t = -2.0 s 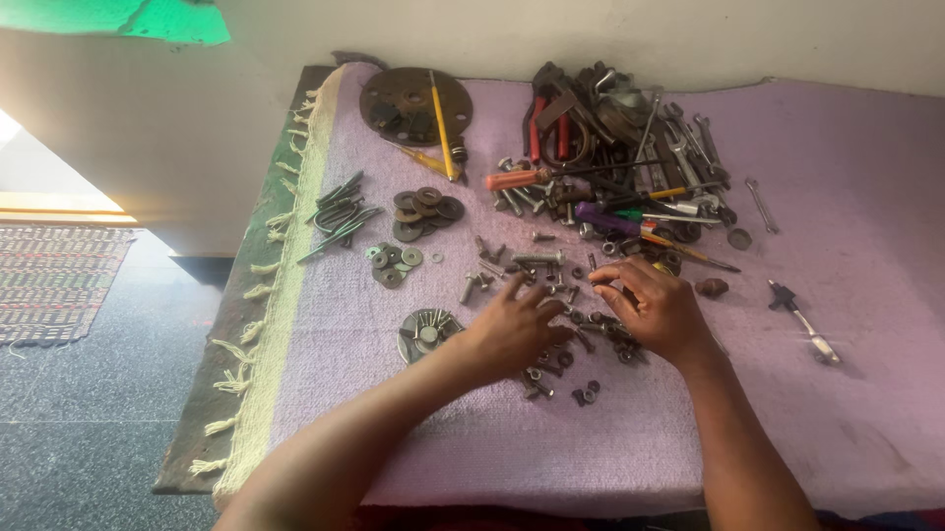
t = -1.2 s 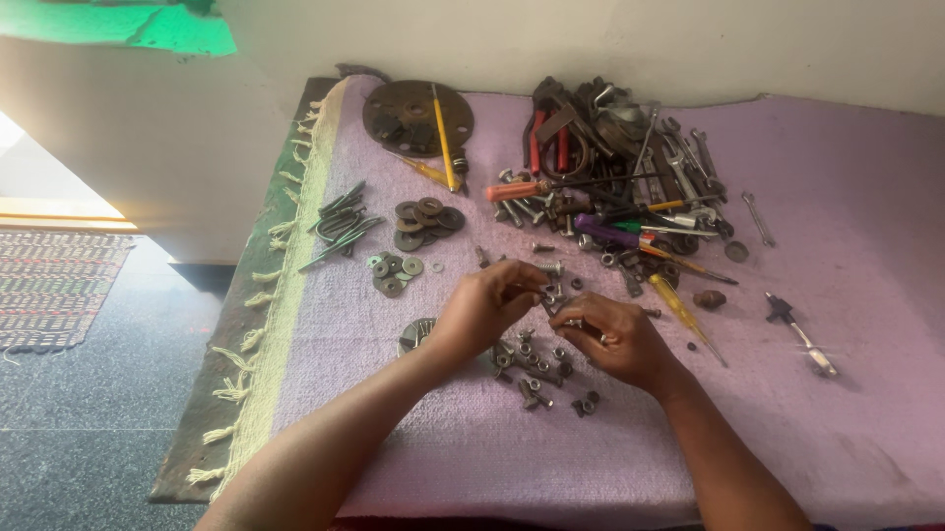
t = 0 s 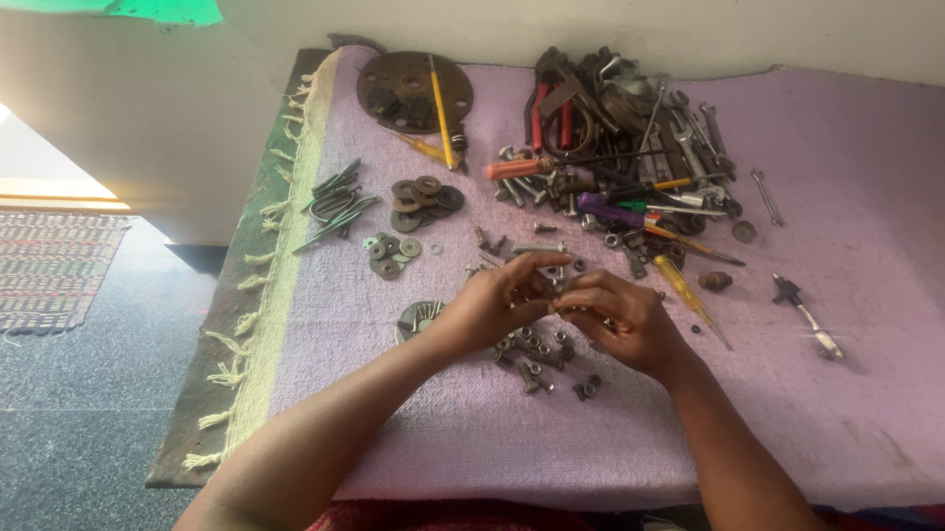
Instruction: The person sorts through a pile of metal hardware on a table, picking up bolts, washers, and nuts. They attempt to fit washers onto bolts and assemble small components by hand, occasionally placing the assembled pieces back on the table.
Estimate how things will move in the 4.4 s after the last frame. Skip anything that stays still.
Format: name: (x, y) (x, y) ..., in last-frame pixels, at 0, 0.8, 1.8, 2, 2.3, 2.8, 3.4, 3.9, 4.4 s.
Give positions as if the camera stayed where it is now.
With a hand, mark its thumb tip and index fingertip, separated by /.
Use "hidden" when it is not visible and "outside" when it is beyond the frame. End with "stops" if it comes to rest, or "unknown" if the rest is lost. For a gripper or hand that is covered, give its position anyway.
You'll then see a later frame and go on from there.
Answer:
left hand: (551, 308)/(567, 260) (533, 284)/(541, 261) (506, 275)/(511, 256) (507, 279)/(510, 259) (527, 292)/(534, 272) (585, 348)/(598, 326) (568, 320)/(579, 289) (570, 340)/(586, 309) (569, 347)/(577, 346)
right hand: (565, 323)/(561, 308) (711, 304)/(715, 298) (740, 330)/(738, 315) (740, 328)/(737, 317) (741, 329)/(734, 315) (575, 358)/(577, 350) (692, 339)/(691, 325) (685, 324)/(695, 323) (594, 329)/(589, 319)

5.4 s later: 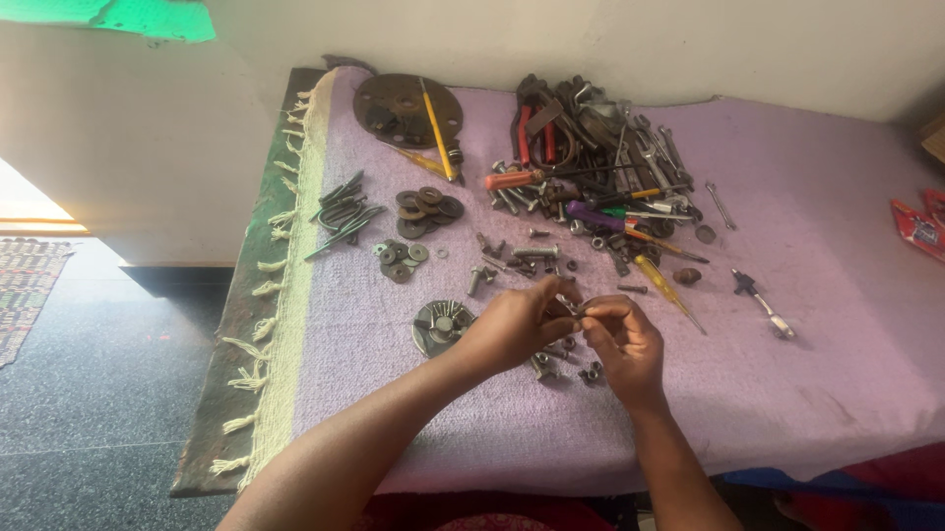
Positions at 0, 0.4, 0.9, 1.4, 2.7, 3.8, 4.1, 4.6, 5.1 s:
round magnet with screws: (443, 329) (443, 329) (451, 326) (466, 329) (390, 322) (380, 328) stops
long silver bolt: (536, 252) (536, 252) (536, 252) (536, 252) (536, 252) (536, 252) (536, 252) (557, 253) (579, 254)
small dark bolt: (577, 313) (577, 318) (658, 356) (658, 364) hidden hidden hidden (704, 343) (704, 343)
small dark nut: (577, 313) (574, 318) (648, 357) (647, 364) hidden hidden hidden (696, 347) (696, 347)
left hand: (576, 326)/(572, 299) (577, 332)/(588, 276) (466, 365)/(464, 263) (462, 348)/(482, 276) (422, 319)/(390, 269) (472, 215)/(469, 210) (520, 257)/(520, 232) (563, 278)/(573, 267) (464, 224)/(473, 201)
right hand: (587, 325)/(589, 316) (588, 320)/(589, 314) (660, 354)/(664, 337) (653, 361)/(657, 344) (693, 346)/(724, 324) (663, 231)/(656, 223) (679, 222)/(675, 212) (566, 276)/(568, 259) (572, 274)/(559, 264)

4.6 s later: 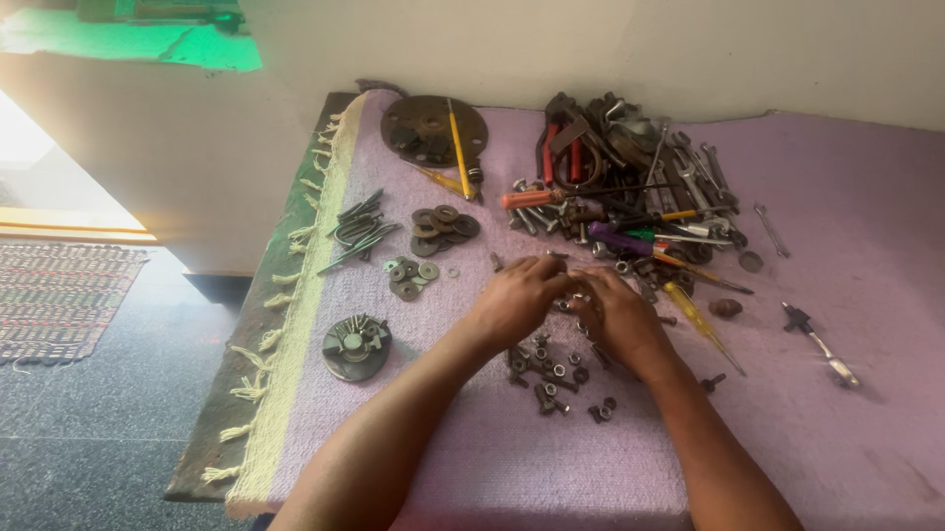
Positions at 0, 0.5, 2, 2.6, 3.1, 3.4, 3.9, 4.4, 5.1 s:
large rusty washer: hidden hidden hidden hidden hidden hidden (428, 225) (558, 237) (560, 284)
left hand: (565, 297)/(576, 286) (464, 240)/(475, 215) (562, 274)/(565, 253) (492, 220)/(490, 202) (428, 239)/(442, 217) (441, 237)/(441, 224) (432, 229)/(428, 213) (560, 240)/(565, 217) (462, 197)/(463, 191)
right hand: (568, 296)/(573, 277) (572, 293)/(561, 283) (545, 308)/(543, 302) (555, 300)/(539, 298) (554, 304)/(538, 300) (554, 305)/(541, 304) (552, 307)/(538, 303) (542, 312)/(533, 312) (558, 304)/(544, 304)

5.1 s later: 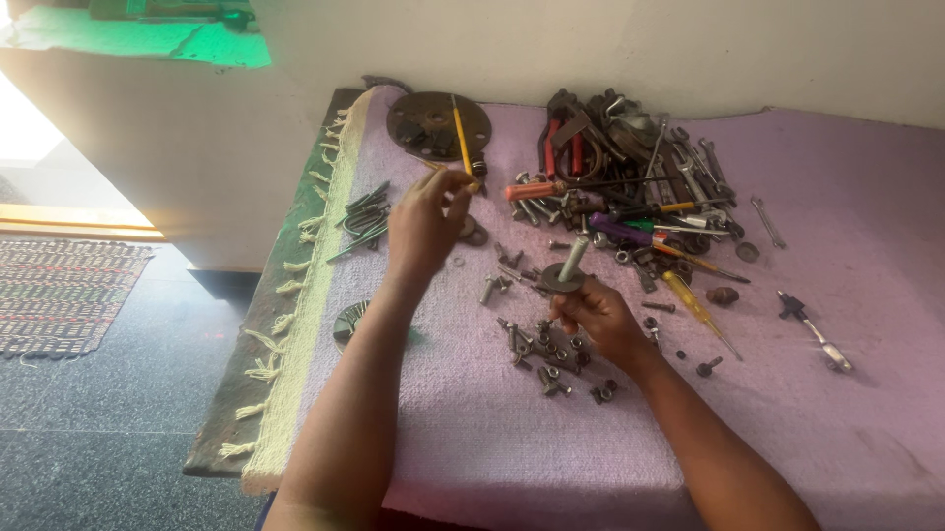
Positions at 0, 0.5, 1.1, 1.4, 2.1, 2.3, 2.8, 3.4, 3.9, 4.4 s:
long silver bolt: (573, 260) (573, 257) (565, 265) (551, 273) (556, 264) (564, 268) (567, 267) (559, 268) (565, 263) (571, 257)
large rusty washer: (563, 277) (564, 277) (558, 281) (547, 290) hidden hidden hidden hidden hidden hidden
large rusty washer: hidden hidden hidden (485, 213) (554, 266) (557, 282) (559, 282) (553, 284) hidden hidden
large rusty washer: hidden hidden hidden hidden hidden hidden hidden (479, 226) (519, 249) (563, 275)
left hand: (470, 192)/(471, 187) (432, 232)/(421, 238) (456, 234)/(452, 231) (503, 224)/(499, 213) (556, 289)/(561, 244) (548, 274)/(552, 243) (450, 239)/(469, 224) (477, 214)/(471, 215) (571, 261)/(567, 253) (458, 246)/(450, 244)
right hand: (560, 296)/(547, 297) (563, 296)/(547, 292) (559, 298)/(545, 302) (546, 310)/(536, 308) (547, 309)/(539, 310) (557, 302)/(544, 298) (559, 305)/(549, 302) (553, 305)/(543, 306) (559, 296)/(551, 306) (562, 296)/(553, 301)

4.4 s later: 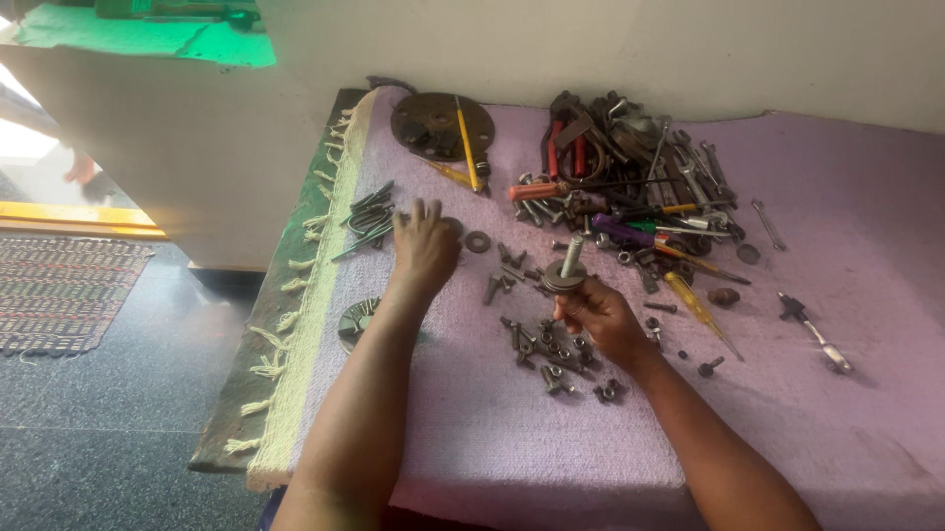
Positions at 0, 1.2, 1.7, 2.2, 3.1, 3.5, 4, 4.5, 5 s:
long silver bolt: (571, 258) (567, 260) (563, 265) (572, 276) (473, 323) (464, 326) stops
large dark washer: hidden (565, 260) (553, 284) (554, 302) (465, 337) (461, 335) (461, 335) (461, 335) hidden
large rusty washer: (416, 238) (416, 238) (416, 238) (416, 238) hidden hidden (474, 277) (472, 317) (466, 321)
left hand: (458, 247)/(451, 244) (561, 281)/(561, 243) (563, 268)/(561, 254) (569, 283)/(571, 268) (440, 231)/(437, 221) (432, 241)/(420, 226) (481, 252)/(486, 250) (492, 256)/(491, 248) (423, 249)/(423, 241)
right hand: (563, 297)/(553, 301) (555, 307)/(547, 306) (553, 308)/(544, 310) (560, 296)/(552, 285) (468, 337)/(464, 320) (502, 303)/(495, 292) (532, 287)/(514, 279) (495, 313)/(491, 324) (487, 308)/(484, 324)

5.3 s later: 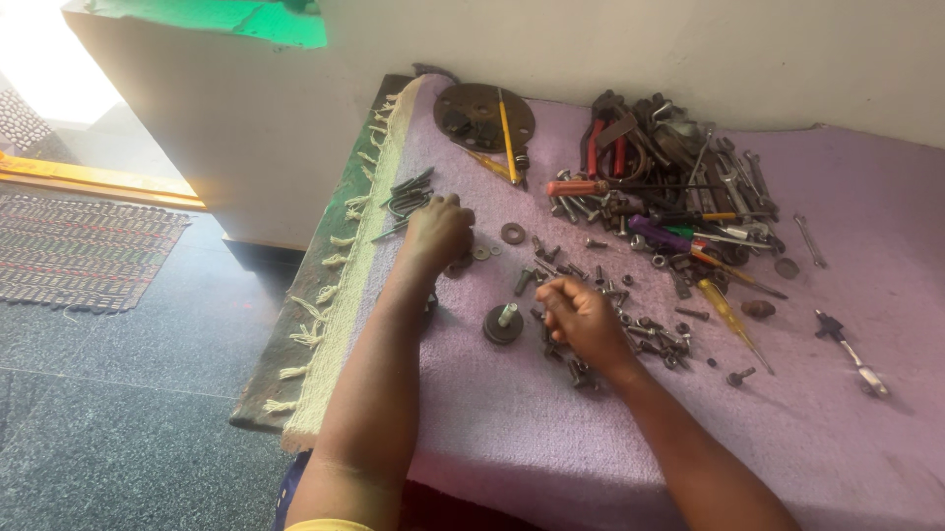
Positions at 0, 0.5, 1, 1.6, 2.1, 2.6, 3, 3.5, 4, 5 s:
large rusty washer: hidden (546, 276) (519, 305) (502, 333) (502, 333) (502, 333) hidden hidden hidden hidden
brown flat washer: (512, 233) hidden hidden hidden hidden hidden hidden (504, 322) stops
left hand: (460, 233)/(465, 229) (561, 266)/(566, 258) (533, 221)/(538, 215) (525, 237)/(529, 221) (508, 239)/(511, 247) (512, 298)/(517, 301) (522, 341)/(517, 323) (512, 348)/(515, 301) (503, 333)/(498, 309) (435, 248)/(442, 240)
right hand: (544, 292)/(536, 302) (554, 292)/(541, 280) (522, 318)/(513, 280) (521, 317)/(513, 293) (552, 305)/(546, 288) (561, 303)/(554, 288) (554, 315)/(547, 295) (531, 331)/(527, 312) (526, 333)/(519, 320) (482, 271)/(477, 262)

